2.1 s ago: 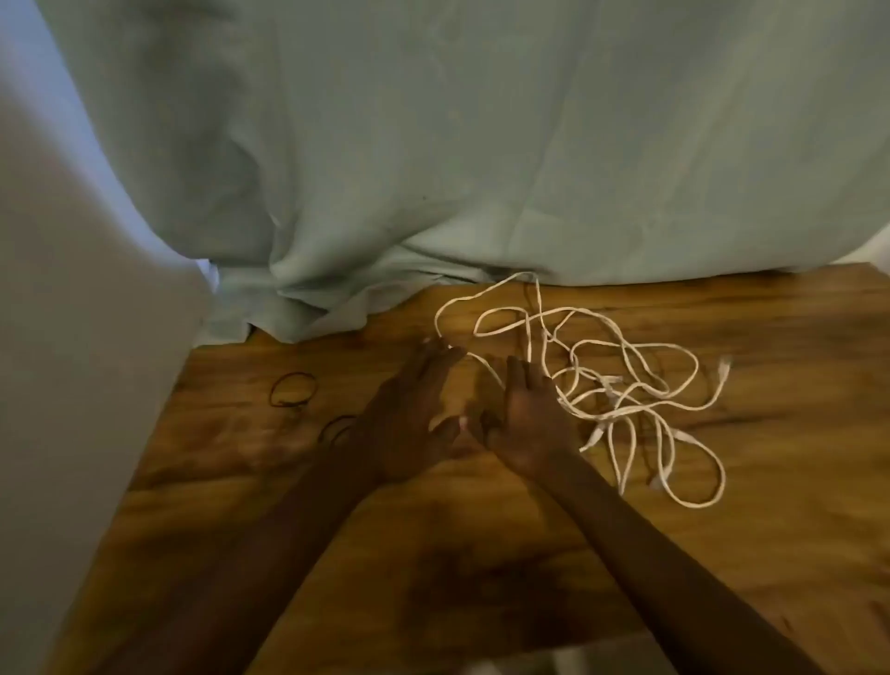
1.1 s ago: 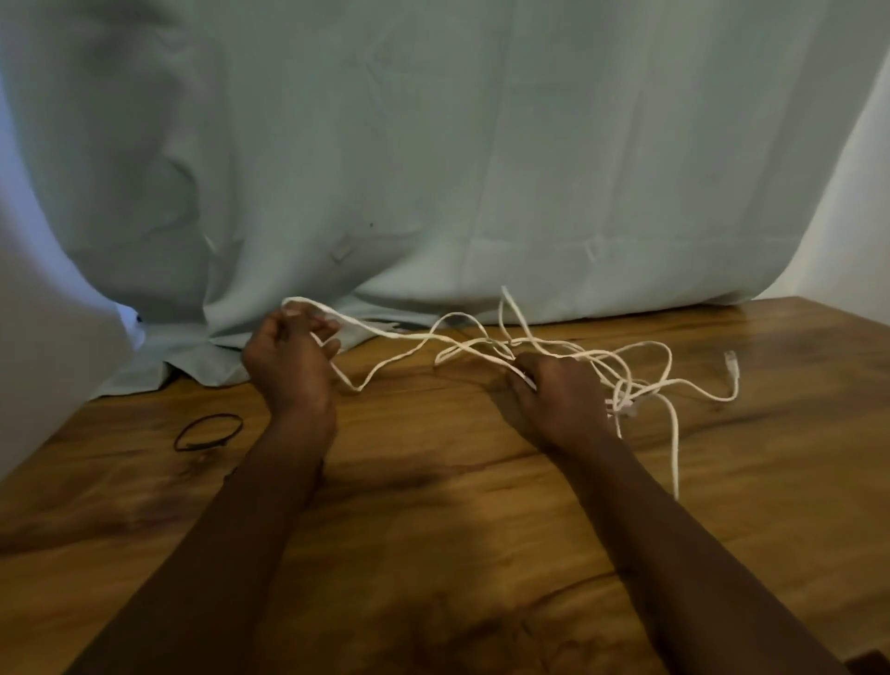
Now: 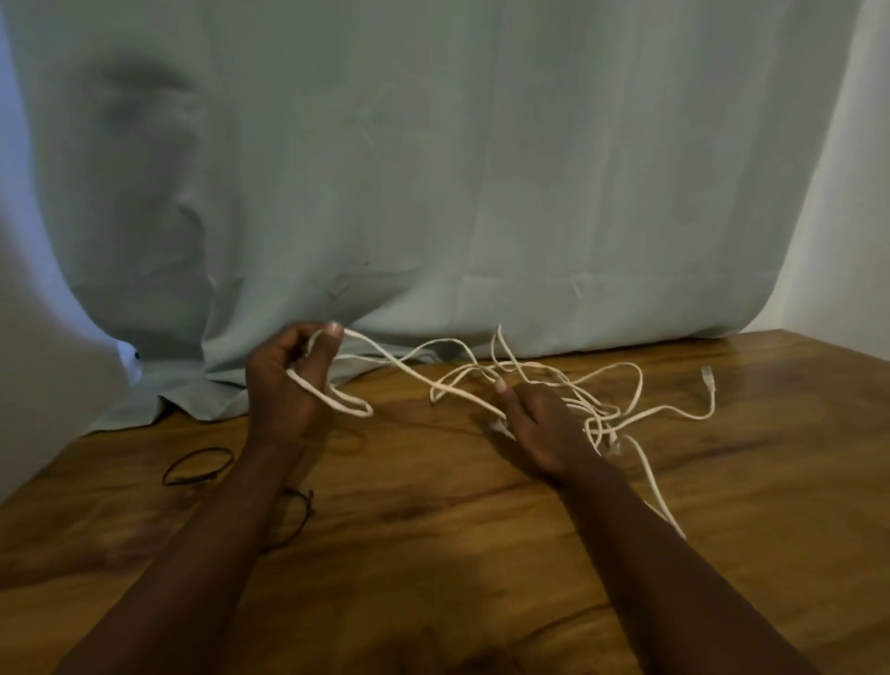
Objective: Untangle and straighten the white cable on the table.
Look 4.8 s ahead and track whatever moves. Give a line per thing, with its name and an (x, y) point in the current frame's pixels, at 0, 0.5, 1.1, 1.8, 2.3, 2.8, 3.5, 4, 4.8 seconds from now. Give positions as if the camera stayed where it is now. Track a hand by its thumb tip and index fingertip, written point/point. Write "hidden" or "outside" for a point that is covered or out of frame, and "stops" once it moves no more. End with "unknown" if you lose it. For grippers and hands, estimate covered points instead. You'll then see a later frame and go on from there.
white cable: (364, 348) (274, 246) (380, 404) (407, 478) (298, 361) (379, 358) (458, 359) (459, 350) (366, 234)
tangled bunch of white cables: (591, 406) (583, 403) (574, 417) (592, 423) (581, 418) (582, 417) (594, 416) (602, 420) (616, 434)
left hand: (332, 324)/(337, 334) (179, 198)/(194, 217) (412, 368)/(376, 394) (442, 448)/(430, 463) (287, 345)/(297, 356) (383, 328)/(388, 361) (473, 379)/(459, 384) (480, 363)/(454, 375) (381, 224)/(347, 236)
right hand: (497, 378)/(502, 420) (506, 396)/(506, 416) (458, 453)/(432, 409) (478, 399)/(461, 400) (476, 422)/(480, 420) (455, 416)/(459, 402) (463, 427)/(458, 380) (468, 410)/(492, 385) (485, 358)/(471, 388)

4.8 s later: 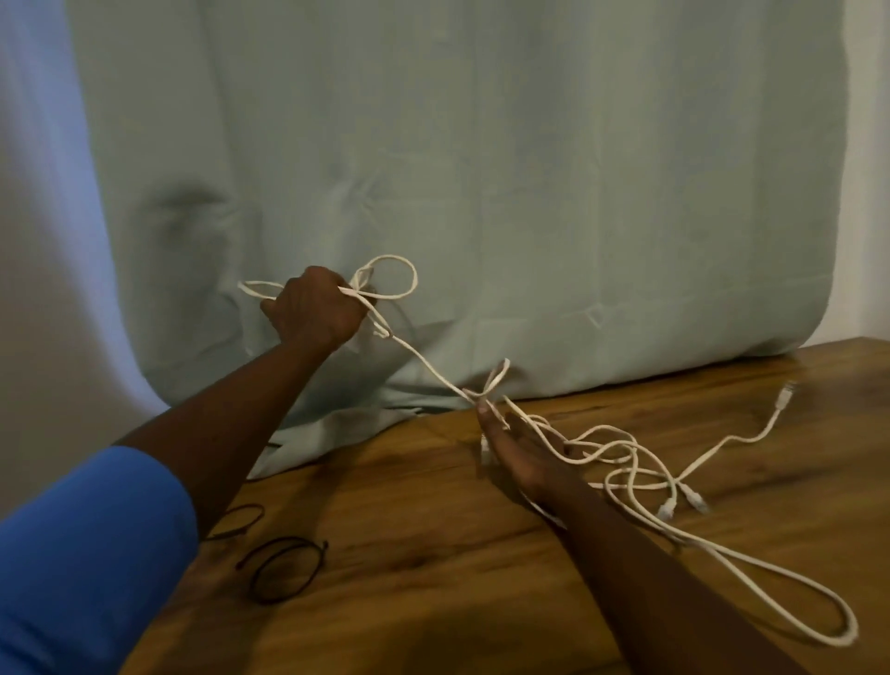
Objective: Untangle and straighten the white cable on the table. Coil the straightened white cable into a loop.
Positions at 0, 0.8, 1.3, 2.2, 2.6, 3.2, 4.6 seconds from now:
white cable: (366, 295) (249, 307) (306, 403) (268, 444) (292, 455) (362, 440) (296, 447)
tangled bunch of white cables: (626, 466) (529, 480) (623, 463) (606, 471) stops
left hand: (376, 285)/(350, 299) (242, 279)/(242, 299) (295, 380)/(298, 385) (241, 454)/(232, 461) (206, 523)/(234, 438) (356, 453)/(368, 443) (312, 442)/(295, 445)
right hand: (484, 398)/(485, 430) (411, 397)/(423, 421) (515, 448)/(559, 405) (416, 423)/(388, 417) (414, 421)/(391, 428) (414, 397)/(410, 406) (345, 431)/(354, 466)

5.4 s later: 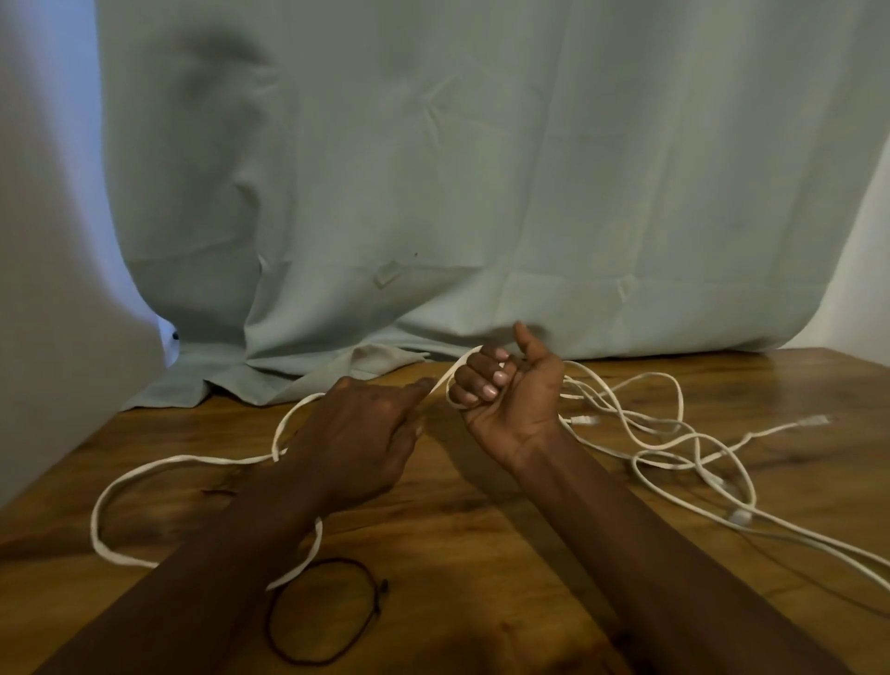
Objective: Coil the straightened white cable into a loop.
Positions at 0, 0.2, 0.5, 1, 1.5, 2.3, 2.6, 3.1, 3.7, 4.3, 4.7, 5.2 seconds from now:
white cable: (438, 384) (431, 397) (425, 414) (364, 433) (329, 335) (420, 407) (396, 448) (405, 361) (373, 357) (444, 394) (468, 391) (450, 397)
left hand: (426, 422)/(445, 371) (415, 423)/(436, 374) (394, 421)/(437, 389) (373, 390)/(375, 381) (322, 338)/(286, 345) (399, 417)/(420, 400) (412, 412)/(432, 382) (374, 369)/(376, 351) (326, 326)/(328, 314) (420, 419)/(438, 380) (434, 435)/(446, 428) (431, 422)/(450, 429)
right hand: (510, 324)/(504, 359) (522, 320)/(505, 357) (460, 321)/(453, 348) (372, 342)/(372, 385) (401, 315)/(415, 373) (465, 313)/(461, 339) (409, 316)/(394, 354) (404, 357)/(420, 373) (388, 320)/(408, 362) (476, 362)/(487, 359) (517, 321)/(502, 336) (449, 320)/(459, 358)

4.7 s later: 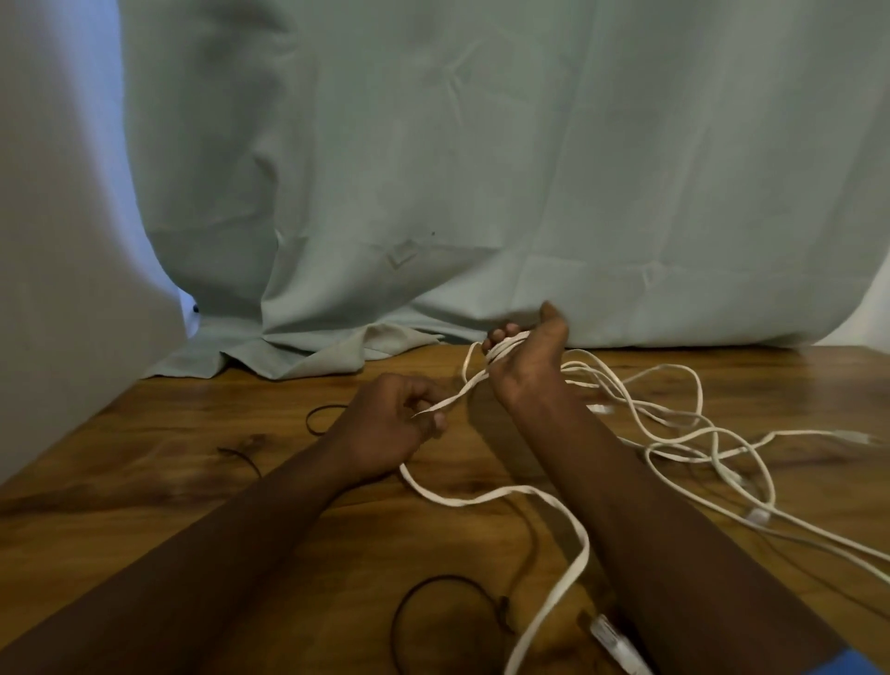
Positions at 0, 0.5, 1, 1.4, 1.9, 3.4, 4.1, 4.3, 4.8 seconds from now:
white cable: (480, 373) (461, 378) (399, 347) (408, 363) (439, 357) (391, 363) (443, 370) (467, 367) (438, 330)
left hand: (443, 415)/(456, 409) (441, 402)/(460, 410) (389, 342)/(401, 356) (379, 316)/(373, 328) (417, 358)/(436, 350) (369, 306)/(373, 311) (401, 394)/(414, 407) (424, 435)/(437, 440) (408, 410)/(414, 415)
right hand: (534, 304)/(517, 319) (464, 299)/(472, 340) (413, 314)/(434, 377) (414, 319)/(423, 346) (447, 314)/(460, 327) (417, 310)/(404, 378) (471, 327)/(471, 353) (510, 333)/(494, 347) (398, 339)/(419, 360)

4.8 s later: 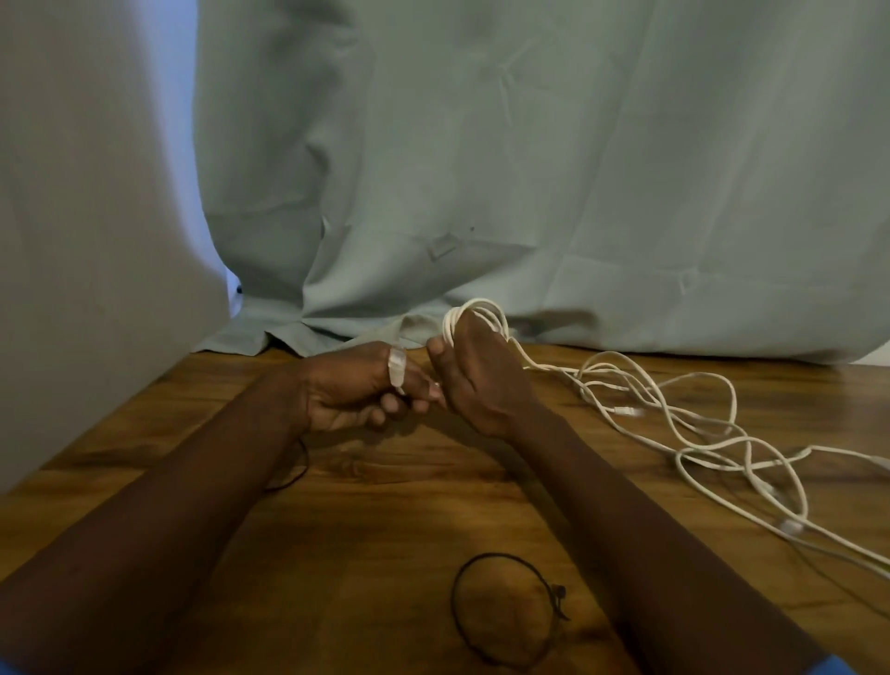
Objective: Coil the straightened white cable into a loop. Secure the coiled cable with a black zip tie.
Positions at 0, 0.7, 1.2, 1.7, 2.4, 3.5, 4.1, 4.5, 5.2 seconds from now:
white cable: (474, 323) (420, 378) (452, 381) (454, 386) (448, 393) (451, 390) (449, 393) (464, 397) (449, 402)
small black zip tie: (376, 400) (376, 400) hidden hidden hidden (442, 352) (392, 331) (424, 379) (407, 423)
left hand: (442, 397)/(447, 402) (405, 329)/(401, 340) (443, 360)/(451, 359) (459, 372)/(455, 349) (443, 400)/(455, 373) (415, 362)/(418, 363) (372, 332)/(380, 331) (424, 367)/(430, 380) (378, 424)/(371, 432)
right hand: (437, 329)/(453, 351) (417, 333)/(435, 384) (454, 337)/(471, 366) (460, 336)/(451, 360) (458, 331)/(441, 362) (446, 330)/(440, 360) (440, 345)/(462, 375) (437, 351)/(454, 379) (426, 344)/(459, 384)

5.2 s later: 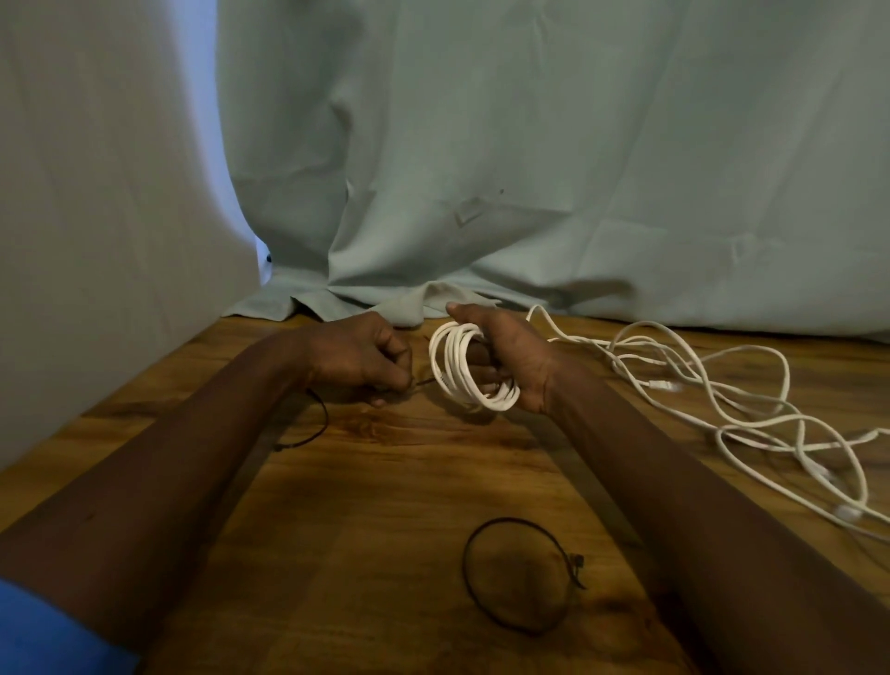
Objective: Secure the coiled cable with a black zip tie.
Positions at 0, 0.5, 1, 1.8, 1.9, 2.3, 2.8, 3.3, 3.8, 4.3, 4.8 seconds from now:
white cable: (471, 367) (463, 368) (468, 376) (474, 366) (473, 370) (472, 366) (465, 392) (459, 388) (472, 381) (474, 379) (457, 387)
small black zip tie: (423, 381) (438, 363) (434, 362) (440, 355) (452, 358) (453, 365) (442, 392) (437, 384) (452, 381) (456, 334) (433, 313)
left hand: (399, 388)/(391, 396) (408, 373)/(402, 377) (421, 356)/(422, 364) (459, 353)/(473, 323) (476, 385)/(471, 333) (444, 379)/(463, 330) (428, 352)/(430, 343) (445, 367)/(440, 361) (446, 400)/(453, 376) (432, 325)/(438, 323) (420, 317)/(427, 322)
right hand: (449, 308)/(482, 349) (448, 303)/(455, 337) (447, 320)/(451, 342) (473, 314)/(456, 334) (471, 315)/(459, 335) (475, 298)/(458, 328) (439, 318)/(437, 354) (447, 314)/(440, 345) (466, 313)/(458, 346) (465, 310)/(462, 345) (436, 316)/(427, 337)

